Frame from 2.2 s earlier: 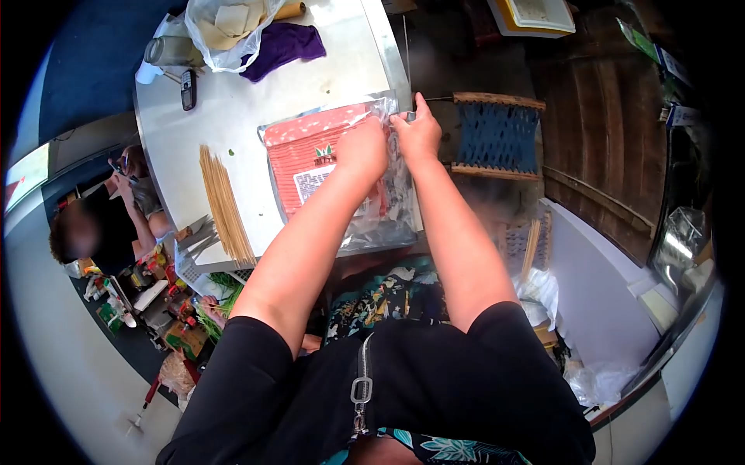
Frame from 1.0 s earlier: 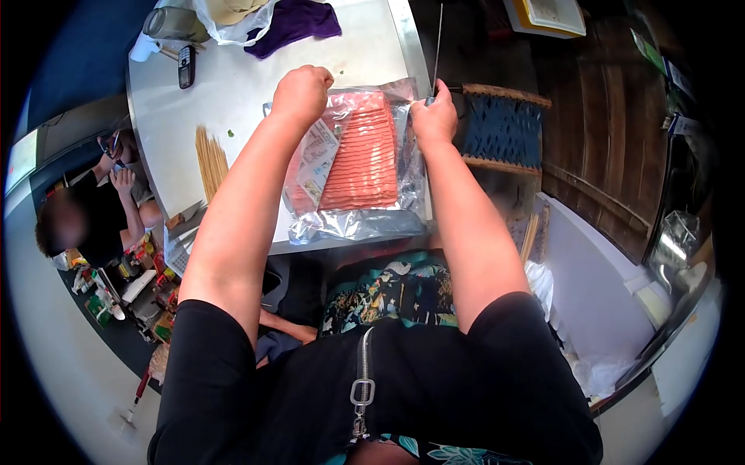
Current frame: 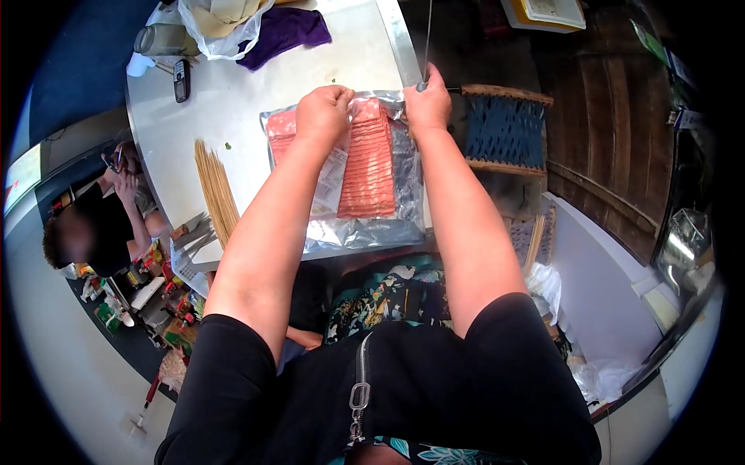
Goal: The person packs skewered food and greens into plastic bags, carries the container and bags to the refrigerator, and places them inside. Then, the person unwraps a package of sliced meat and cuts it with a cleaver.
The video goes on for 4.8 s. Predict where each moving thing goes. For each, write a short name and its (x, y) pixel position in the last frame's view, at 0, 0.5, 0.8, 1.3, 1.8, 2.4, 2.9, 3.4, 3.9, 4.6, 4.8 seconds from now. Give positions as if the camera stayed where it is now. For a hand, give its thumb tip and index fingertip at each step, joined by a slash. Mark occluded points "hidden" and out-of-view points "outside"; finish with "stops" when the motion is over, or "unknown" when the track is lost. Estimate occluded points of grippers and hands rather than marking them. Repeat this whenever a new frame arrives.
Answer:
cleaver with wooden handle: (427, 44) (445, 57) (424, 122) (395, 108) (438, 57) (421, 51) (386, 6) (441, 47) (454, 128) (454, 117) (335, 116)
foil package of sliced meat: (352, 169) (349, 168) (350, 169) (353, 175) (350, 169) (342, 171) (344, 143) (336, 130) (348, 127) (336, 133) (332, 126)
clear plastic film with label: (329, 174) (325, 171) (325, 172) (326, 185) (325, 172) (263, 177) (257, 184) (246, 178) (243, 187) stops
left hand: (351, 95)/(346, 95) (354, 97)/(350, 99) (360, 95)/(356, 92) (370, 103)/(366, 99) (347, 90)/(344, 89) (200, 130)/(200, 127) (180, 169)/(181, 167) (178, 172)/(158, 159) (314, 214)/(309, 197) (282, 203)/(279, 183) (301, 196)/(295, 171)
right hand: (409, 88)/(430, 64) (425, 88)/(431, 73) (429, 167)/(422, 175) (395, 140)/(392, 151) (417, 101)/(441, 76) (408, 96)/(426, 70) (385, 44)/(397, 16) (427, 89)/(440, 64) (426, 173)/(453, 154) (446, 186)/(460, 161) (350, 165)/(350, 147)

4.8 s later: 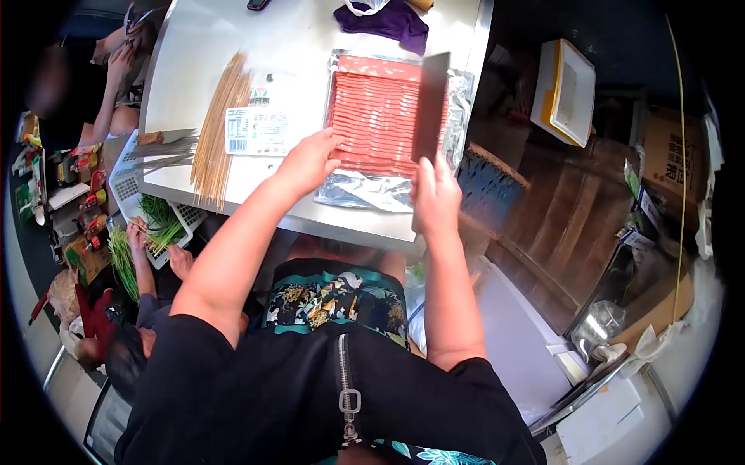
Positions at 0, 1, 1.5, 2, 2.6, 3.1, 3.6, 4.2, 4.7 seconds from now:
cleaver with wooden handle: (431, 119) (401, 98) (396, 58) (393, 58) (397, 64) (394, 99) (388, 155) (392, 151) (402, 150)
left hand: (337, 163)/(342, 139) (325, 164)/(327, 138) (409, 97)/(390, 69) (405, 93)/(387, 69) (400, 102)/(385, 77) (360, 159)/(376, 124) stops
right hand: (423, 161)/(423, 147) (400, 133)/(398, 136) (384, 124)/(387, 127) (387, 124)/(383, 138) (383, 128)/(384, 133) (389, 126)/(396, 132) (389, 185)/(390, 199) (389, 179)/(391, 192) (401, 185)/(404, 187)

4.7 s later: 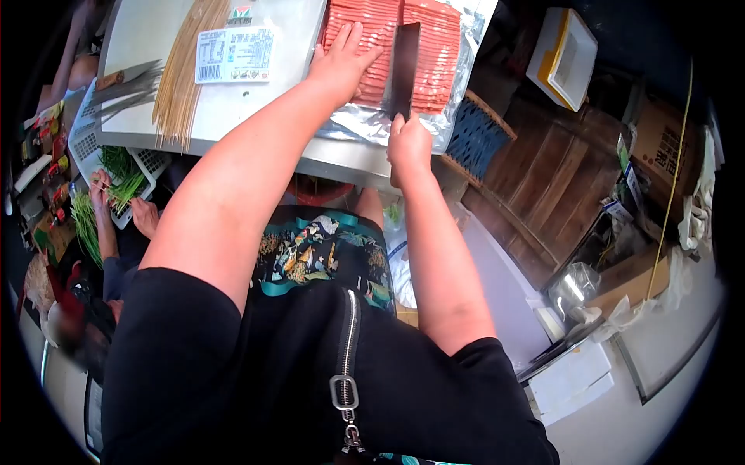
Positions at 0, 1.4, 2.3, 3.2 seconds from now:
cleaver with wooden handle: (404, 79) (407, 30) outside outside
clear plastic film with label: (235, 50) (235, 50) (231, 53) (250, 33)
left hand: (355, 86)/(379, 47) (357, 90)/(384, 49) (266, 109)/(224, 99) (242, 23)/(242, 18)
right hand: (399, 117)/(400, 120) (397, 58)/(404, 65) (481, 24)/outside (472, 45)/(470, 49)

